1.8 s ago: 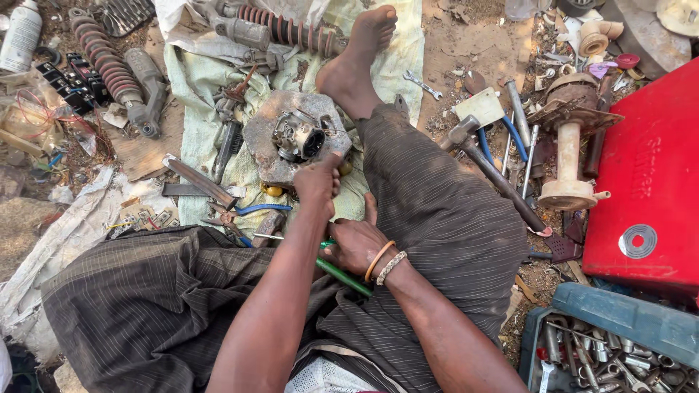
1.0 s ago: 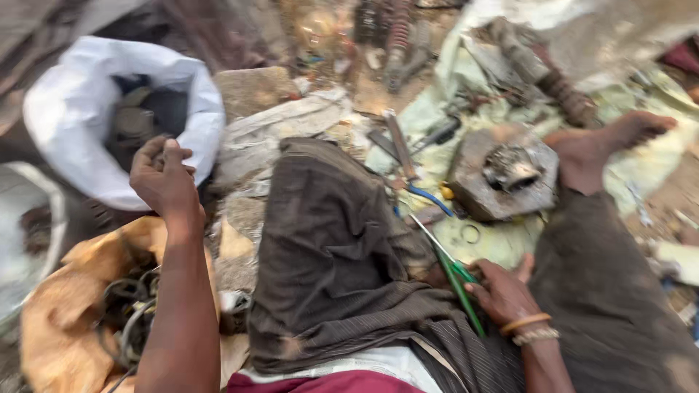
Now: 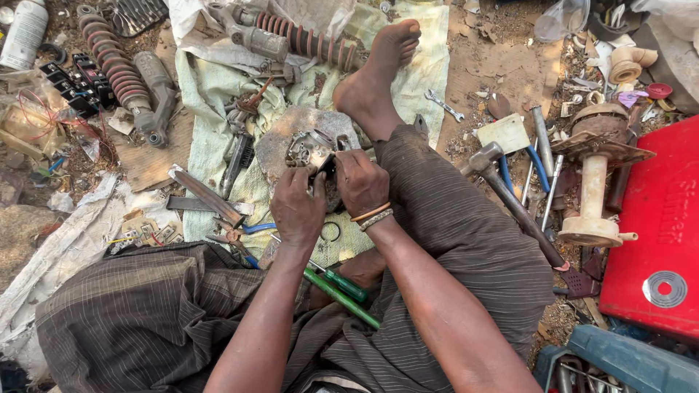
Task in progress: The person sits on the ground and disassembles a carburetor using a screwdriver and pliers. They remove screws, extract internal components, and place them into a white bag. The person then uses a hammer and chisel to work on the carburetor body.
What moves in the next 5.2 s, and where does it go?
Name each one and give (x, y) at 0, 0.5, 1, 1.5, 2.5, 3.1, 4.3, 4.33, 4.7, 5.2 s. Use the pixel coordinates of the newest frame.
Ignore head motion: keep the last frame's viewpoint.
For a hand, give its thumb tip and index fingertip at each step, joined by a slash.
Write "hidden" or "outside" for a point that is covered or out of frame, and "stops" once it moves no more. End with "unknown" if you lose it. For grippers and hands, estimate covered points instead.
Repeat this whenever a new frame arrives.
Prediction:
metal carburetor body: (313, 153) (317, 151) (320, 155) (319, 155) (310, 174) stops
blue-handled pliers: (240, 236) (240, 236) (240, 236) (240, 236) (240, 236) (240, 236) (354, 295) (357, 284) (330, 274) (330, 277)
cylindrical carburetor slide piston: (327, 165) (329, 167) (333, 168) (348, 164) (296, 280) (48, 288) (271, 262) (274, 262) (278, 272) (277, 278)
black rubber diaphragm ring: hidden hidden hidden hidden (321, 263) (71, 267) (288, 235) (290, 234) (291, 246) (289, 253)
left hand: (322, 174)/(312, 168) (326, 152)/(325, 143) (325, 152)/(324, 147) (319, 150)/(324, 139) (311, 285)/(294, 251) (108, 268)/(105, 252) (297, 253)/(282, 250) (299, 255)/(283, 253) (294, 267)/(278, 271) (304, 277)/(280, 275)
right hand: (340, 158)/(341, 152) (338, 157)/(344, 157) (345, 165)/(352, 164) (371, 158)/(376, 155) (328, 247)/(321, 237) (297, 246)/(303, 227) (353, 270)/(335, 245) (349, 268)/(337, 245) (333, 271)/(323, 239) (336, 273)/(330, 246)

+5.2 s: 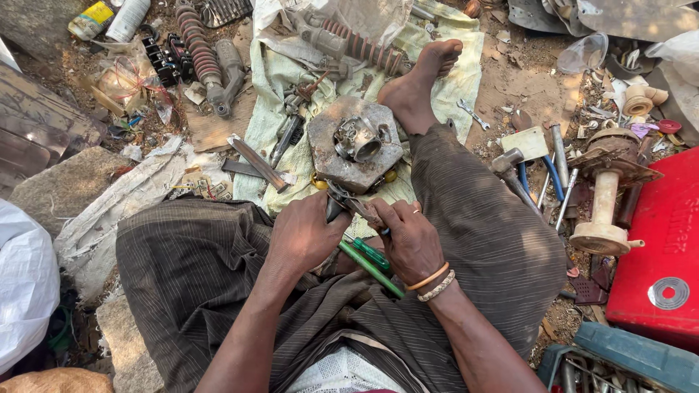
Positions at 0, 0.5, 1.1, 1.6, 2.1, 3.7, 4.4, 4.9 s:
blue-handled pliers: (374, 219) (375, 263) (381, 252) (395, 222) (414, 209) (442, 202) (404, 216) (421, 238)
cylindrical carburetor slide piston: (333, 204) (347, 218) (344, 212) (353, 229) (368, 233) hidden hidden hidden
black rubber diaphragm ring: (340, 196) (357, 213) (357, 208) (365, 218) (380, 220) (421, 198) (373, 224) hidden
left hand: (350, 218)/(328, 216) (350, 228)/(351, 218) (345, 219)/(332, 211) (355, 239)/(341, 231) (374, 248)/(357, 240) outside (366, 237)/(351, 217) (95, 252)/(96, 245)
right hand: (376, 225)/(375, 197) (374, 283)/(375, 294) (374, 256)/(355, 261) (365, 231)/(372, 217) (389, 204)/(393, 202) (427, 188)/(425, 193) (382, 217)/(387, 213) (401, 224)/(400, 215)

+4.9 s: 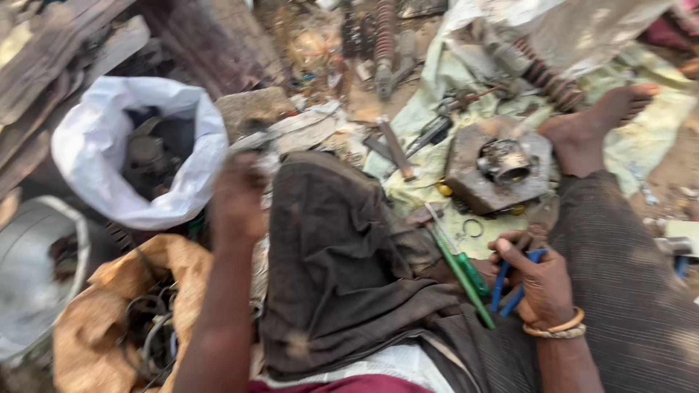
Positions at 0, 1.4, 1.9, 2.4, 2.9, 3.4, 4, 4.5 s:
metal carburetor body: (503, 162) (500, 136) (521, 175) (521, 181) (505, 184) (487, 171) (509, 169) (506, 165)
blue-handled pliers: (520, 265) (492, 231) stops
left hand: (244, 166)/(245, 161) (481, 136)/(469, 134) (485, 167)/(486, 174) (472, 186)/(476, 161) (490, 222)/(495, 159) (479, 204)/(469, 148) (512, 194)/(504, 145) (512, 197)/(498, 145)
right hand: (503, 244)/(503, 237) (495, 203)/(503, 200) (510, 208)/(521, 194) (512, 213)/(535, 194) (503, 216)/(519, 193) (505, 225)/(513, 225) (459, 280)/(475, 275) (465, 291)/(469, 281)

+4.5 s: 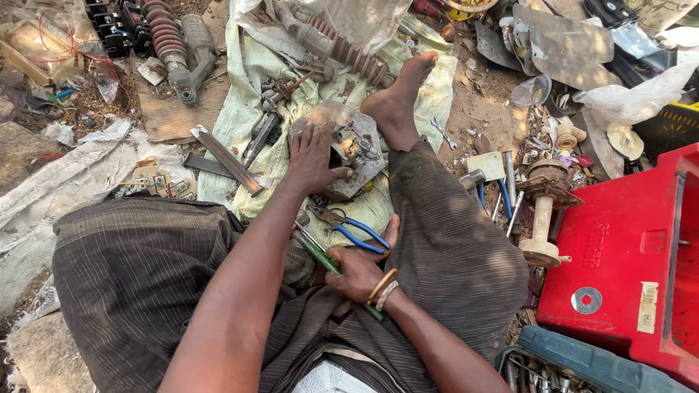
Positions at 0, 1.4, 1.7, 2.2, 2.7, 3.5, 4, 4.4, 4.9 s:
metal carburetor body: (341, 150) (344, 154) (341, 158) (346, 164) (348, 163) (344, 154) (343, 153) (336, 145) (360, 153)
green-handled screwdriver: (321, 249) (321, 249) (321, 249) (321, 249) (321, 249) (321, 249) (321, 249) (321, 249) (346, 253)
green-handled hammer: (330, 265) (380, 157) (361, 189) (384, 181) (384, 161) (376, 161) (370, 187) (340, 276) (325, 275)
left hand: (353, 177)/(330, 127) (353, 181)/(328, 135) (354, 180)/(328, 133) (352, 182)/(327, 133) (354, 182)/(328, 132) (352, 181)/(328, 133) (349, 177)/(327, 132) (315, 159)/(304, 130) (375, 177)/(345, 127)
right hand: (333, 283)/(334, 271) (386, 184)/(375, 184) (362, 191)/(355, 200) (385, 182)/(374, 190) (384, 161)/(377, 173) (369, 163)/(363, 174) (365, 190)/(356, 199) (336, 259)/(321, 269) (340, 273)/(351, 255)

